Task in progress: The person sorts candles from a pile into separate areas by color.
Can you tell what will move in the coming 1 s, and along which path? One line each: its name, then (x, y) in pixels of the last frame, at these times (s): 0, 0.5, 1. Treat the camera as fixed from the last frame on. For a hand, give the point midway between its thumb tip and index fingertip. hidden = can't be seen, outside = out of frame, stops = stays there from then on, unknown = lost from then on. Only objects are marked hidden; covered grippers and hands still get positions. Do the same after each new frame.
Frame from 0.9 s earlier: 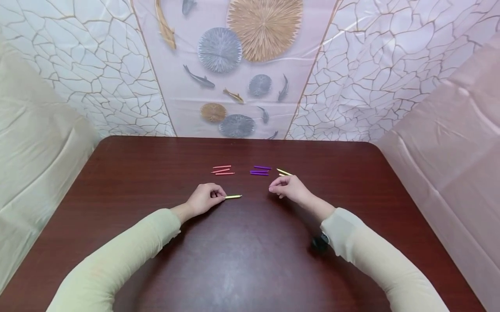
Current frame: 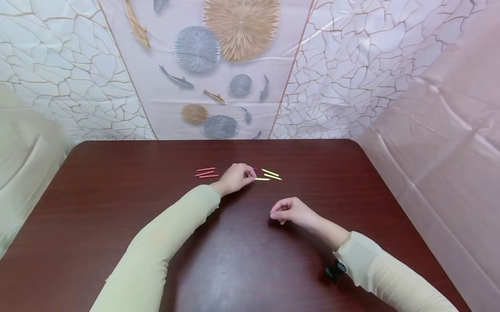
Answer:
yellow candle: (262, 179) (274, 182) (273, 183)
left hand: (259, 179) (271, 181) (269, 178)

